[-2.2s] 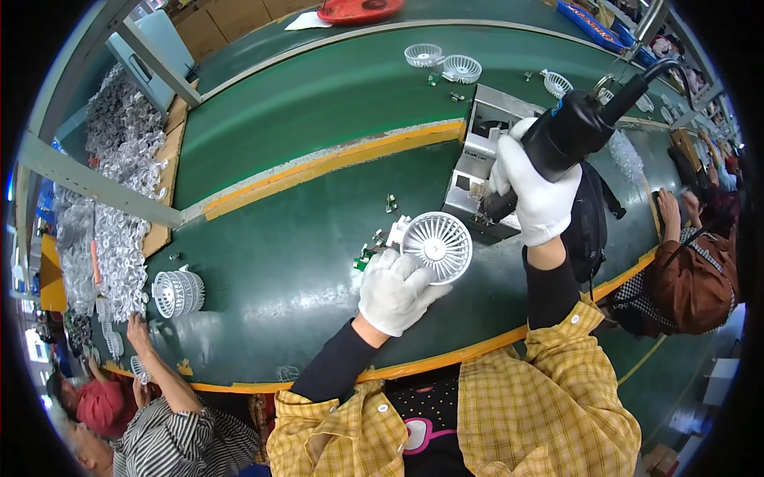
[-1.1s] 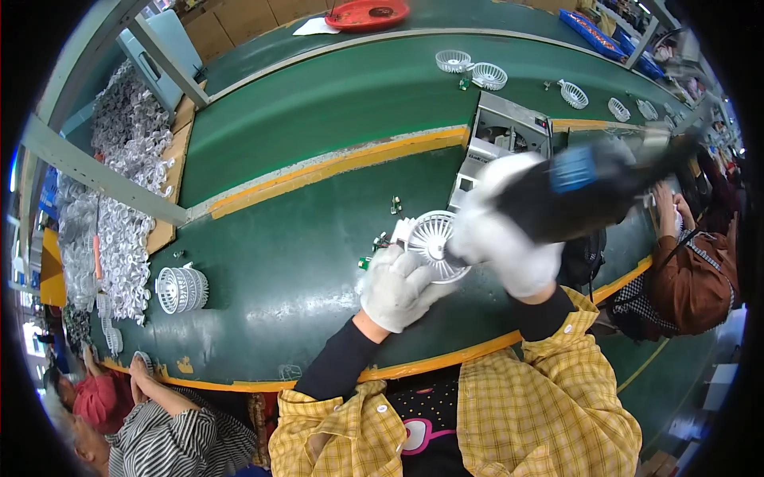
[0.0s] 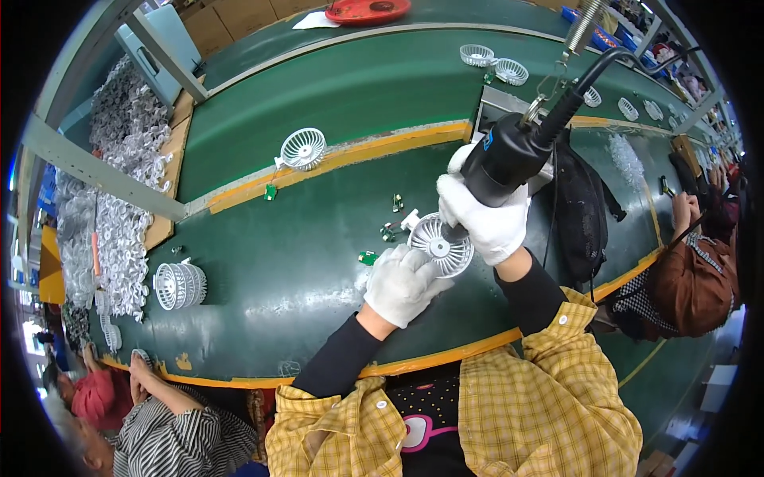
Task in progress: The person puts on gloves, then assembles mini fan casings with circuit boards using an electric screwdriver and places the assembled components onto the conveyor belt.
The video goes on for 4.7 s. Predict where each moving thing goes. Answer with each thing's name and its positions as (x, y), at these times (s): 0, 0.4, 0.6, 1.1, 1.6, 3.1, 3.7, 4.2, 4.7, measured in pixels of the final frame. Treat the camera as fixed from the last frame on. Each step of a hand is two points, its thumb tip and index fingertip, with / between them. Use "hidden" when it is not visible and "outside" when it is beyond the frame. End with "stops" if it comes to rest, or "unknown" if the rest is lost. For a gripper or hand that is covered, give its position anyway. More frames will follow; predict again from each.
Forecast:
black electric screwdriver: (501, 163) (573, 138) (563, 141) (523, 157) (552, 157) (594, 154) (504, 176) (560, 166) (549, 185)
white fan casing with circuit board: (441, 246) (440, 244) (442, 244) (443, 245) (440, 245) (405, 160) (373, 108) stops
left hand: (449, 285)/(433, 277) (448, 283)/(435, 271) (442, 285)/(430, 273) (445, 285)/(431, 276) (445, 285)/(432, 277) (415, 242)/(405, 217) (440, 286)/(428, 275) stops
right hand: (443, 186)/(457, 164) (504, 143)/(513, 131) (504, 141)/(514, 134) (459, 172)/(471, 151) (487, 165)/(494, 150) (534, 146)/(542, 138) (448, 189)/(460, 172) (494, 169)/(504, 154) (482, 192)/(495, 172)

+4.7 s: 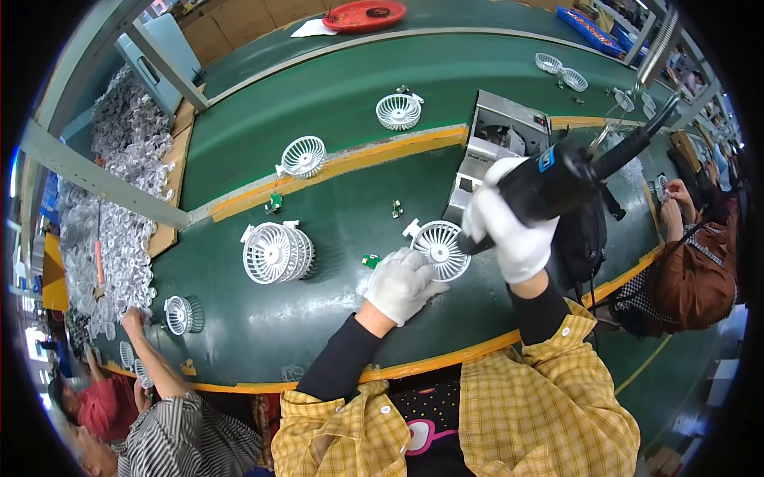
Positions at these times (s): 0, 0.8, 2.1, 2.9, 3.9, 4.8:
black electric screwdriver: (544, 186) (594, 176) (503, 189) (581, 165) (505, 225) (542, 259)
white fan casing with circuit board: (303, 156) (303, 156) (303, 156) (303, 156) (303, 156) (312, 138)
white fan casing with circuit board: (441, 250) (410, 205) (380, 138) stops
white fan casing with circuit board: hidden (435, 254) (444, 262) (445, 256) (440, 249) (473, 71)
left hand: (444, 288)/(432, 277) (418, 257)/(408, 239) (443, 295)/(436, 284) (445, 292)/(436, 283) (441, 281)/(430, 274) (346, 159)/(326, 153)
right hand: (478, 195)/(490, 176) (518, 172)/(527, 158) (450, 209)/(461, 189) (516, 162)/(524, 151) (448, 249)/(460, 223) (487, 278)/(498, 257)

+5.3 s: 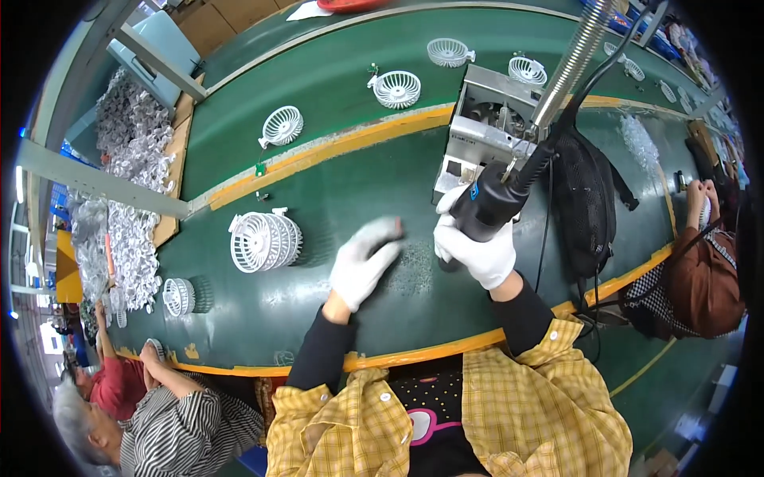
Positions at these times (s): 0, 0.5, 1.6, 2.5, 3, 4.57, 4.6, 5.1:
black electric screwdriver: (487, 205) (638, 107) (600, 156) (486, 145) (555, 127) (549, 150) (557, 153) (500, 162)
white fan casing with circuit board: (258, 242) (273, 231) (423, 247) (420, 249) hidden (275, 151) stops
left hand: (388, 247)/(389, 234) (307, 258)/(287, 223) (428, 289)/(415, 280) (433, 290)/(412, 283) unknown
right hand: (438, 233)/(445, 207) (533, 68)/(551, 48) (483, 166)/(495, 133) (411, 188)/(418, 157) (479, 137)/(490, 125) (478, 159)/(489, 141) (476, 162)/(489, 141) (424, 181)/(436, 161)

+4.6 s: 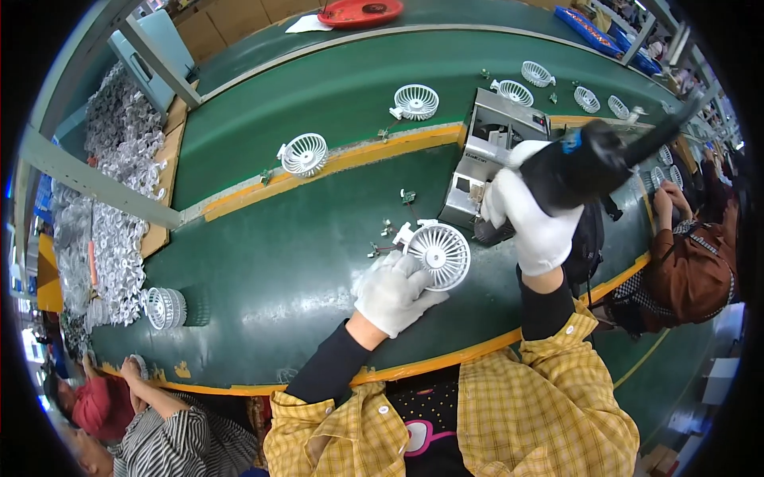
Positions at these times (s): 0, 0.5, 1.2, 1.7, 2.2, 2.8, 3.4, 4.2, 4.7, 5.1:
black electric screwdriver: (569, 169) (523, 176) (564, 177) (570, 172) (486, 222) (591, 164) (525, 190) (579, 165) (517, 214) (483, 214)
white fan casing with circuit board: (437, 256) (433, 254) (436, 253) (436, 253) (427, 253) (384, 152) (394, 110) stops
left hand: (440, 297)/(428, 283) (440, 296)/(425, 281) (440, 296)/(426, 283) (441, 296)/(425, 283) (447, 292)/(430, 277) (410, 250)/(394, 219) (439, 293)/(423, 282) (440, 290)/(425, 279) (444, 289)/(428, 278) (446, 289)/(432, 275)
right hand: (500, 176)/(513, 158) (454, 192)/(468, 173) (486, 185)/(497, 169) (502, 181)/(511, 166) (419, 238)/(429, 225) (537, 150)/(541, 145) (463, 198)/(475, 179) (532, 155)/(536, 155) (449, 223)/(464, 203) (427, 249)/(433, 224)

